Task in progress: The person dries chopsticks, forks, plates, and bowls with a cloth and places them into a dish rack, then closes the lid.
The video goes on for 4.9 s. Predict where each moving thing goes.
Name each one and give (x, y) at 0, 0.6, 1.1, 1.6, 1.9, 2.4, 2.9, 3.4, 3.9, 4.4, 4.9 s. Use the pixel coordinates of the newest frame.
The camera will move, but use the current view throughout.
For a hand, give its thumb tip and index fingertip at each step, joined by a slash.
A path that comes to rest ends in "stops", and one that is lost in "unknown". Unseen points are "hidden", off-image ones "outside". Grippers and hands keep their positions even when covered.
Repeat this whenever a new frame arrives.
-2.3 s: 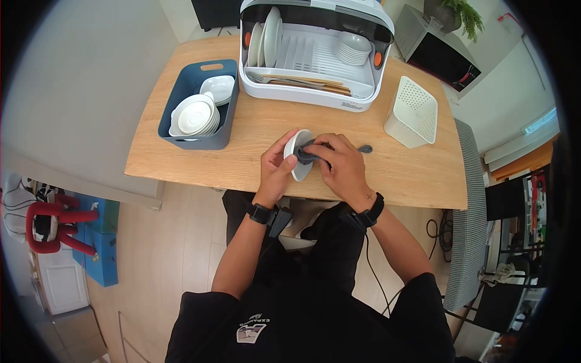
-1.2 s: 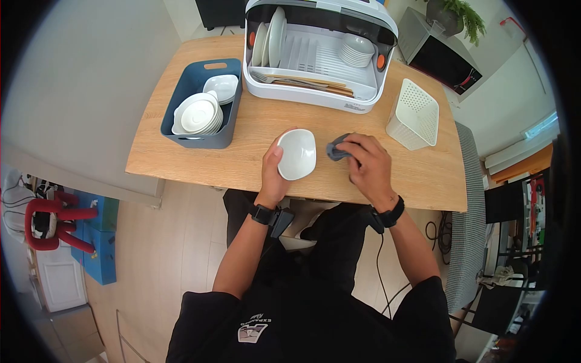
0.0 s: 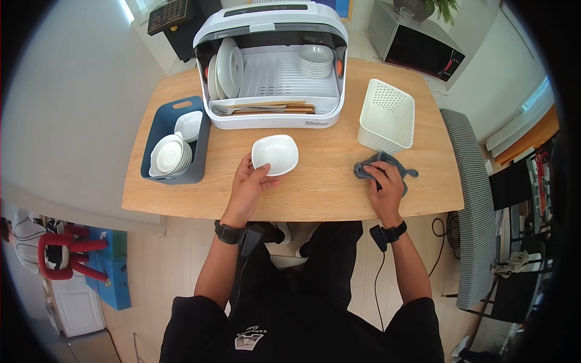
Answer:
small white square bowl: (275, 155) (292, 77) (304, 50) (311, 52) (313, 53) stops
small white square bowl: (190, 125) (190, 125) (190, 125) (190, 125) (190, 125) (190, 125) (190, 125) (190, 125) (190, 125) (198, 118) (171, 92)
left hand: (267, 166)/(262, 148) (281, 85)/(282, 73) (319, 66)/(294, 52) (325, 62)/(296, 51) (327, 62)/(299, 51) (330, 63)/(304, 56) (325, 66)/(303, 49) (223, 122)/(216, 114) (191, 132)/(194, 135) (194, 130)/(196, 126) (168, 96)/(166, 91)

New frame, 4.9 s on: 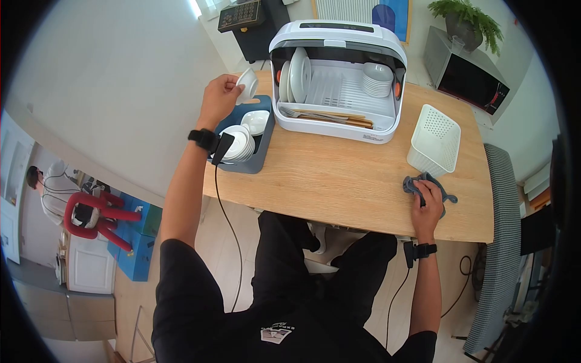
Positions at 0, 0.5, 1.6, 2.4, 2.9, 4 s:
gray cloth: (424, 186) (419, 185) (350, 198) (357, 200) (344, 209) (340, 222)
small white square bowl: (246, 86) (296, 154) (318, 183) (315, 200) (311, 198) (323, 208)
left hand: (243, 89)/(241, 85) (288, 159)/(291, 152) (318, 192)/(323, 182) (296, 191)/(312, 191) (291, 185)/(309, 178) (336, 212)/(335, 189)
right hand: (419, 195)/(418, 182) (417, 193)/(416, 180) (359, 208)/(349, 197) (366, 203)/(357, 189) (354, 214)/(344, 201) (346, 226)/(334, 217)

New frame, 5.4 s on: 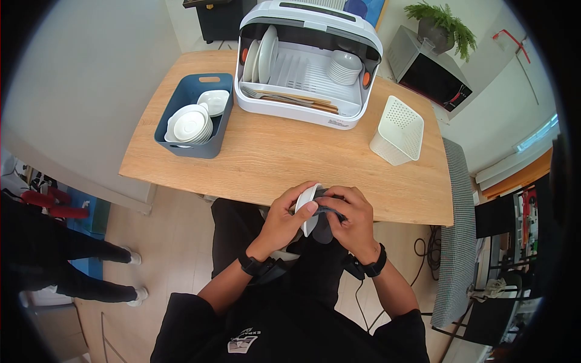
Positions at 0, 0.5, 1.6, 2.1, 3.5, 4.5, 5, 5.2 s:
gray cloth: (323, 218) (326, 232) (314, 231) (326, 214) (409, 190) (413, 191) stops
small white square bowl: (308, 208) (311, 203) (302, 194) (312, 210) (278, 167) (293, 154) (327, 126) (339, 90)
left hand: (316, 205)/(315, 184) (322, 218)/(316, 179) (295, 185)/(299, 168) (301, 195)/(315, 184) (273, 171)/(262, 149) (279, 177)/(289, 169) (307, 134)/(309, 124) (330, 97)/(325, 85)
right hand: (331, 213)/(322, 200) (330, 218)/(324, 205) (326, 231)/(313, 221) (338, 213)/(326, 202) (408, 198)/(408, 186) (410, 197)/(411, 187) stops

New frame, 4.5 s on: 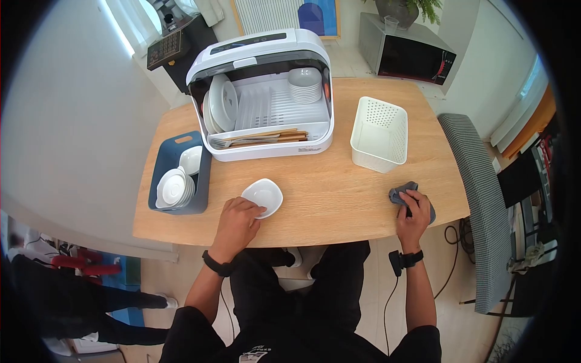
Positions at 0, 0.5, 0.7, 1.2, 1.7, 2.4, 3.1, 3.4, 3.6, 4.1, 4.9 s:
gray cloth: (408, 197) (410, 195) (413, 197) (413, 196) (412, 195) (406, 195) (406, 196) (406, 196) (406, 196) (406, 196) (303, 225)
small white square bowl: (262, 198) (279, 165) (281, 123) (303, 78) stops
small white square bowl: (192, 160) (192, 160) (192, 160) (192, 160) (192, 160) (192, 160) (192, 160) (196, 153) (191, 155) (223, 158) (288, 209)
left hand: (257, 221)/(264, 211) (266, 178)/(265, 168) (280, 132)/(272, 121) (296, 84)/(291, 79) (299, 89)/(299, 81) (245, 129)/(243, 120) (194, 167)/(194, 166) (193, 169)/(191, 167) (185, 156)/(188, 152) (218, 172)/(213, 151) (288, 224)/(290, 209)
right hand: (406, 204)/(403, 194) (408, 205)/(405, 195) (408, 206)/(406, 194) (407, 205)/(405, 194) (407, 204)/(405, 194) (407, 205)/(404, 193) (406, 206)/(403, 193) (406, 205)/(404, 192) (406, 205)/(403, 193) (406, 205)/(403, 193) (317, 216)/(296, 206)

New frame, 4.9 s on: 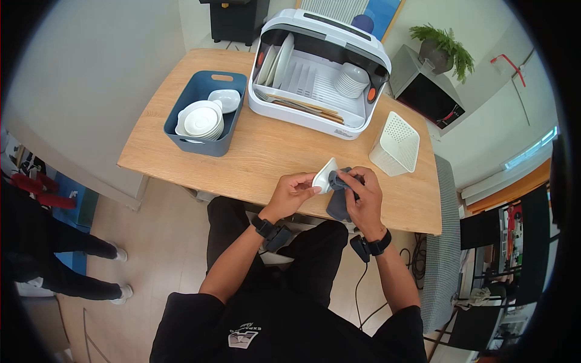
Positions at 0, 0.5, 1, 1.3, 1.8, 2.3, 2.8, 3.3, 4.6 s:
gray cloth: (340, 192) (342, 191) (323, 200) (335, 191) (340, 197) (323, 201) (336, 197) (341, 196) (327, 193)
small white square bowl: (325, 176) (314, 167) (317, 167) (318, 184) (313, 172) (320, 175) (314, 174) (319, 171) (316, 182)
left hand: (320, 190)/(323, 177) (307, 177)/(310, 165) (312, 180)/(316, 174) (313, 183)/(318, 184) (300, 173)/(309, 167) (312, 181)/(317, 182) (302, 174)/(311, 172) (300, 170)/(309, 169) (314, 188)/(320, 167)
right hand: (352, 188)/(343, 173) (350, 187)/(341, 172) (332, 195)/(320, 182) (348, 185)/(337, 170) (349, 191)/(341, 177) (335, 195)/(324, 182) (348, 192)/(339, 177) (355, 189)/(348, 174) (338, 191)/(325, 178)

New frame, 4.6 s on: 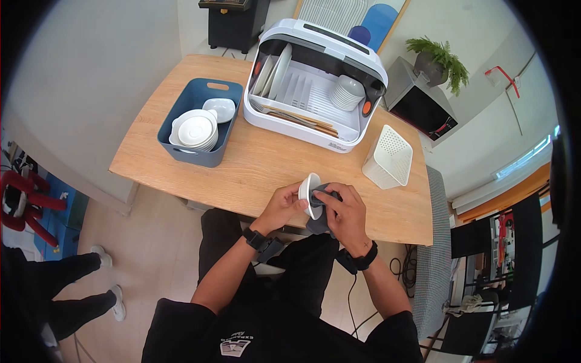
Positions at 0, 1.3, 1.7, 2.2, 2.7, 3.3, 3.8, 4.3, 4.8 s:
gray cloth: (320, 207) (326, 216) (340, 229) (432, 215) (416, 219) stops
small white square bowl: (310, 196) (312, 197) (312, 189) (312, 189) (314, 191) (324, 195) (322, 192) (325, 191) (344, 154)
left hand: (308, 202)/(313, 181) (310, 207)/(309, 176) (312, 206)/(299, 165) (316, 211)/(301, 166) (311, 214)/(305, 196) (322, 215)/(317, 204) (315, 213)/(315, 201) (312, 208)/(317, 200) (337, 153)/(334, 148)
right hand: (331, 205)/(319, 193) (335, 208)/(328, 197) (345, 220)/(343, 205) (434, 215)/(438, 202) (406, 215)/(410, 205) stops

